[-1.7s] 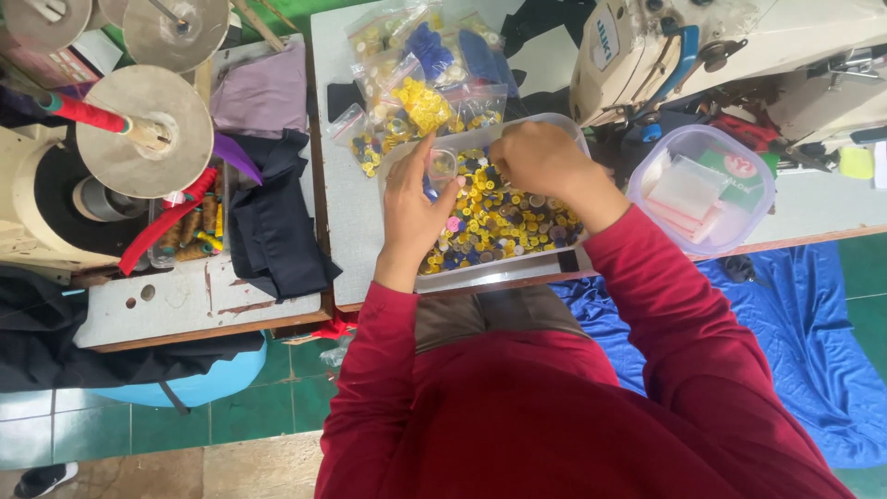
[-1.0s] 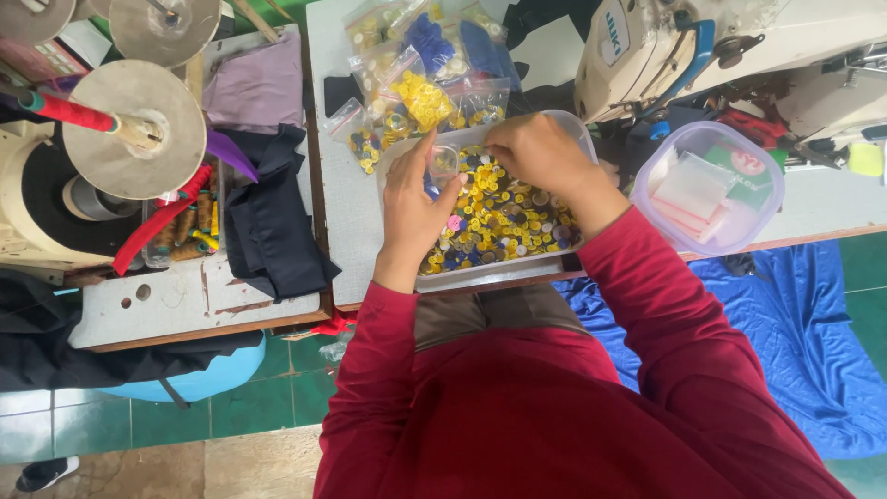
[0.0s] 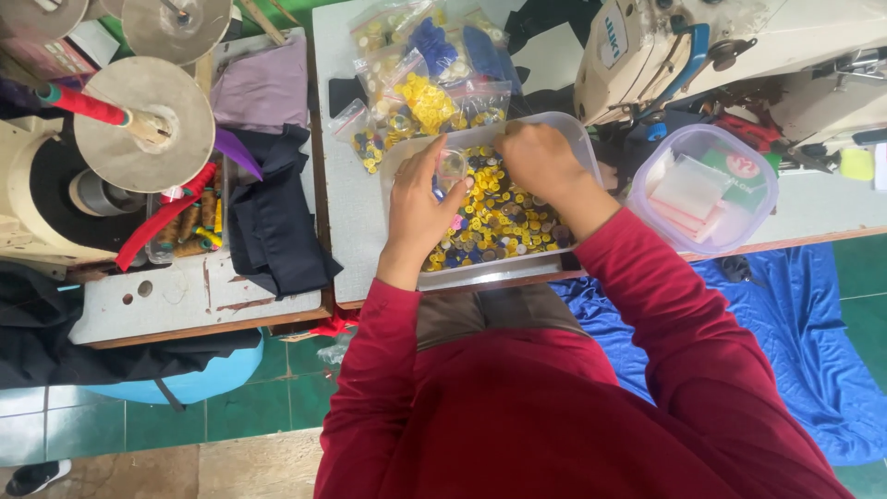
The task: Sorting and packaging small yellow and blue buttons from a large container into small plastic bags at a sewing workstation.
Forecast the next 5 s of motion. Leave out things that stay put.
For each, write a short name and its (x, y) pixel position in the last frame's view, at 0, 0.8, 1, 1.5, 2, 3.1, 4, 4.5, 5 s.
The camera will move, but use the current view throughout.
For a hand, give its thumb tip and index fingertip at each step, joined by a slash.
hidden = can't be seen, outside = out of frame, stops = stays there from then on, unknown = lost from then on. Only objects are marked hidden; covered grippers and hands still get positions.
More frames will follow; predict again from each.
small blue button: hidden hidden hidden hidden hidden hidden (503, 174) (449, 179) hidden
left hand: (468, 182)/(444, 138) (470, 185)/(452, 142) (469, 185)/(451, 141) (467, 185)/(446, 139) (470, 194)/(448, 156) (465, 193)/(442, 148) (465, 196)/(444, 153) (470, 196)/(446, 156) (456, 182)/(427, 143)
right hand: (512, 149)/(510, 153) (505, 157)/(503, 157) (516, 146)/(511, 146) (518, 159)/(520, 158) (461, 174)/(450, 171) (503, 175)/(491, 170) (505, 169)/(496, 166) (458, 176)/(445, 174) (485, 220)/(467, 194)

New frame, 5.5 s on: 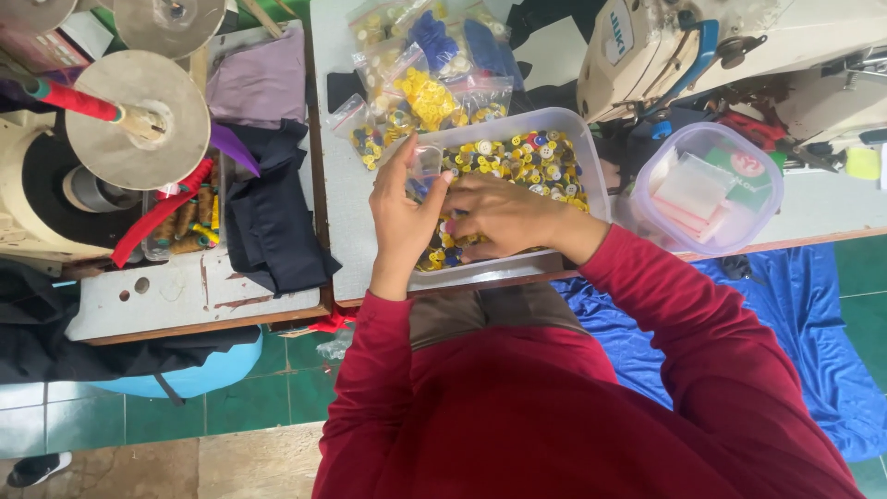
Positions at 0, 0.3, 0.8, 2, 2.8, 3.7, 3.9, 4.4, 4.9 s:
small clear zip bag with blue buttons: (424, 171) (425, 170) (429, 171) (433, 171) (433, 171) (439, 177) stops
small blue button: hidden hidden hidden hidden hidden (479, 157) (451, 162) hidden hidden
left hand: (450, 174)/(415, 136) (451, 175)/(416, 135) (453, 177)/(421, 139) (456, 180)/(424, 141) (456, 180)/(424, 141) (461, 187)/(435, 145) stops
right hand: (458, 260)/(456, 242) (485, 173)/(487, 165) (489, 172)/(474, 170) (487, 179)/(478, 175) (484, 189)/(474, 184) (482, 154)/(474, 154) (459, 162)/(451, 165) (486, 179)/(482, 180) (484, 172)/(480, 170)

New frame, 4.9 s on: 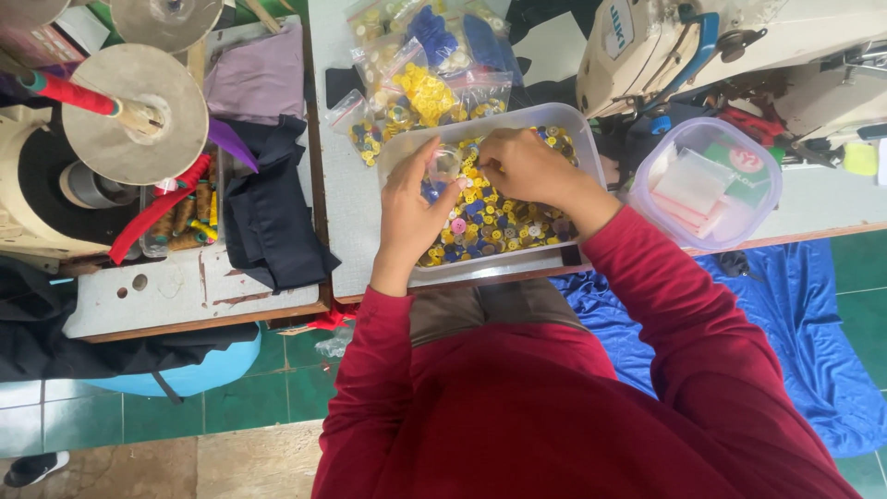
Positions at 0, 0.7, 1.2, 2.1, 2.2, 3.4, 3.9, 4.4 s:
small clear zip bag with blue buttons: (441, 172) (439, 173) (442, 176) (438, 171) (438, 171) (444, 176) (438, 174) (412, 162)
small blue button: hidden hidden hidden hidden hidden (479, 143) (466, 158) hidden
left hand: (463, 183)/(436, 138) (460, 183)/(435, 138) (466, 188)/(440, 144) (462, 180)/(433, 136) (462, 181)/(433, 137) (464, 189)/(441, 142) (460, 183)/(434, 141) (438, 166)/(397, 128)
right hand: (481, 167)/(478, 166) (492, 188)/(488, 192) (459, 156)/(445, 157) (486, 200)/(480, 203) (479, 198)/(476, 200) (479, 138)/(476, 138) (473, 158)/(468, 156) (468, 208)/(462, 181)

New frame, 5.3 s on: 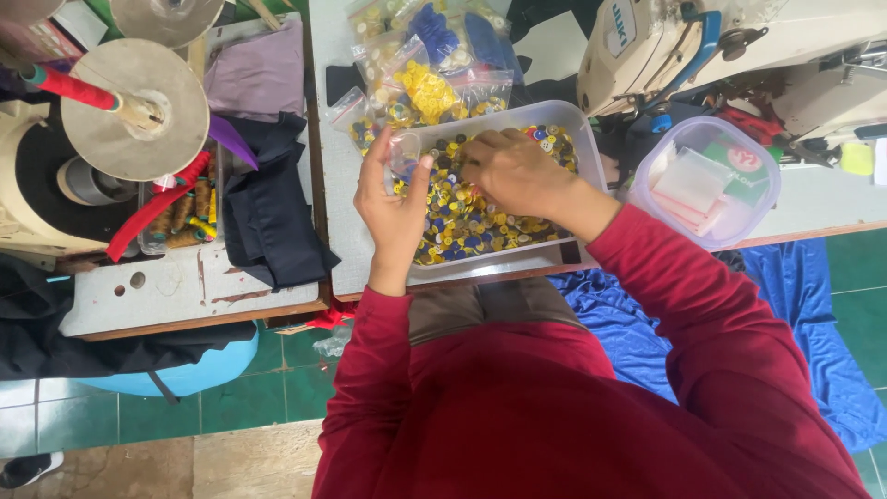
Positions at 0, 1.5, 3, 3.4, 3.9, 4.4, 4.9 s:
small clear zip bag with blue buttons: (402, 158) (418, 162) (437, 171) (430, 164) stops
left hand: (426, 159)/(385, 128) (444, 164)/(409, 128) (462, 178)/(437, 140) (454, 171)/(425, 134) stops
right hand: (481, 186)/(468, 176) (518, 145)/(514, 136) (478, 152)/(473, 152) (467, 126)/(462, 127) (469, 152)/(465, 154) (481, 163)/(472, 159) (487, 174)/(470, 178)

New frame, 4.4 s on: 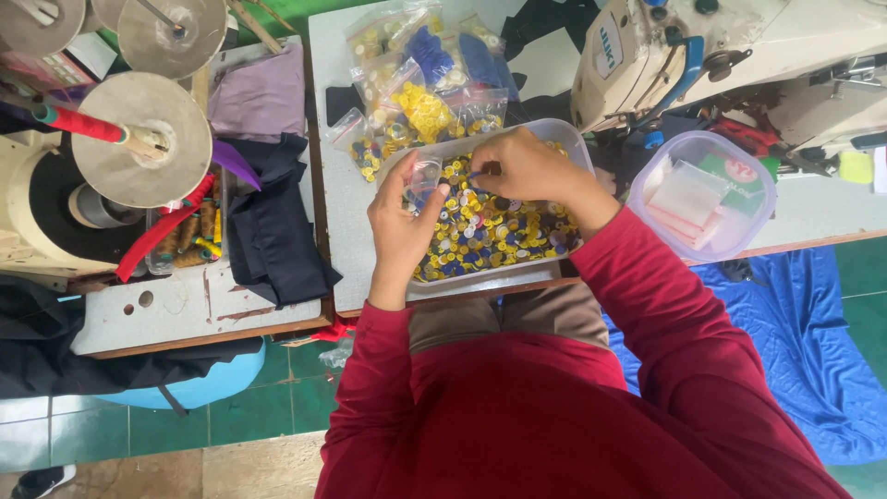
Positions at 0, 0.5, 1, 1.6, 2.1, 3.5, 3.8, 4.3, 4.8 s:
right hand: (475, 178)/(467, 173) (482, 188)/(466, 192) (477, 188)/(468, 186) (484, 172)/(475, 166) (471, 202)/(462, 206) (490, 185)/(482, 184) (492, 195)/(487, 200) (482, 186)/(475, 180) (456, 175)/(442, 173)

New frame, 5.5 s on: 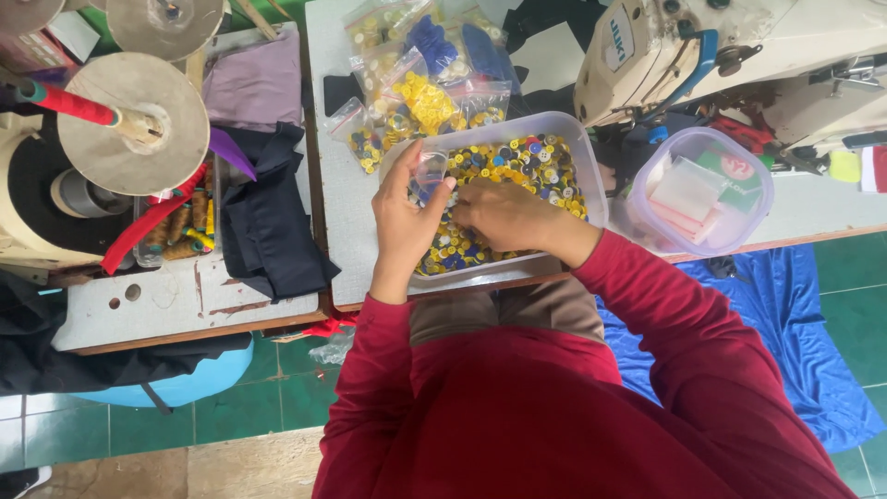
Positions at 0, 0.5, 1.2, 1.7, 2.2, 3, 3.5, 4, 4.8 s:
right hand: (479, 224)/(470, 224) (476, 226)/(466, 230) (475, 215)/(464, 220) (479, 151)/(471, 148) (541, 194)/(537, 197) (513, 189)/(504, 187) (505, 203)/(504, 201) (499, 206)/(490, 206) (481, 162)/(474, 162)

